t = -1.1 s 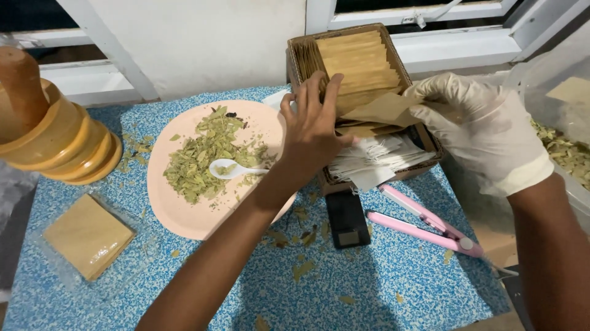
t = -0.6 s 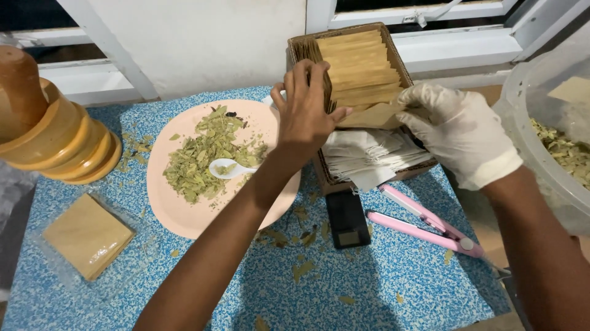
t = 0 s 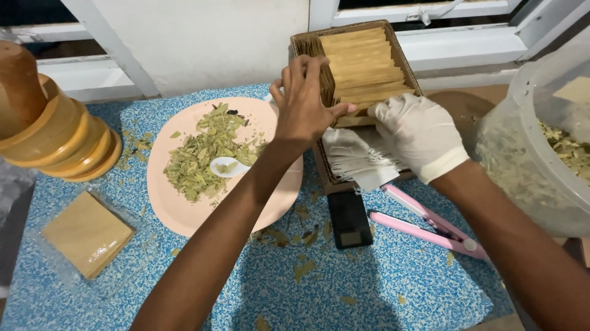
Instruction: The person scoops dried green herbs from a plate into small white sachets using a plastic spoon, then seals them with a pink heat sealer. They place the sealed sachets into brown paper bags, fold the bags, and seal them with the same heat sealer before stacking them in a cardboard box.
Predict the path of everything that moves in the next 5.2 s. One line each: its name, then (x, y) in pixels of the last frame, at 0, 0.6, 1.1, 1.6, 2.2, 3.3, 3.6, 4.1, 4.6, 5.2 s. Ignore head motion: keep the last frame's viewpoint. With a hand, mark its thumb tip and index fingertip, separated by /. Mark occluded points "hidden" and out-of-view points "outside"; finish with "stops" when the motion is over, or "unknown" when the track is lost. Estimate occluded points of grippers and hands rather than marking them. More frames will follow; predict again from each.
brown paper bag: (363, 120) (361, 121) (360, 123) (360, 123) hidden (384, 114) stops
left hand: (358, 109)/(328, 60) (336, 131)/(331, 138) (337, 150)/(328, 139) (335, 151)/(328, 142) (349, 118)/(351, 76) (343, 114)/(356, 85) (340, 112)/(363, 91) (346, 115)/(362, 99) (348, 121)/(357, 102) (349, 122)/(354, 105)
right hand: (377, 120)/(385, 123) (375, 127)/(380, 122) (369, 129)/(376, 121) (369, 129)/(376, 121) (345, 141)/(349, 148) (337, 154)/(342, 156) (333, 155)/(338, 143) (330, 156)/(341, 148) (332, 154)/(341, 140) (345, 148)/(344, 147)

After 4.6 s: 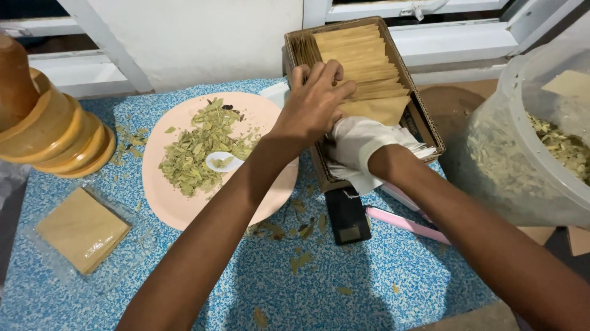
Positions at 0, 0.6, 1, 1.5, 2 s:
left hand: (341, 116)/(349, 97) (342, 117)/(346, 100) (343, 115)/(345, 100) (323, 127)/(344, 125) (323, 108)/(341, 110)
right hand: (326, 149)/(335, 135) (338, 142)/(338, 141) (346, 137)/(340, 135) (338, 139)/(338, 139) (344, 139)/(334, 132)

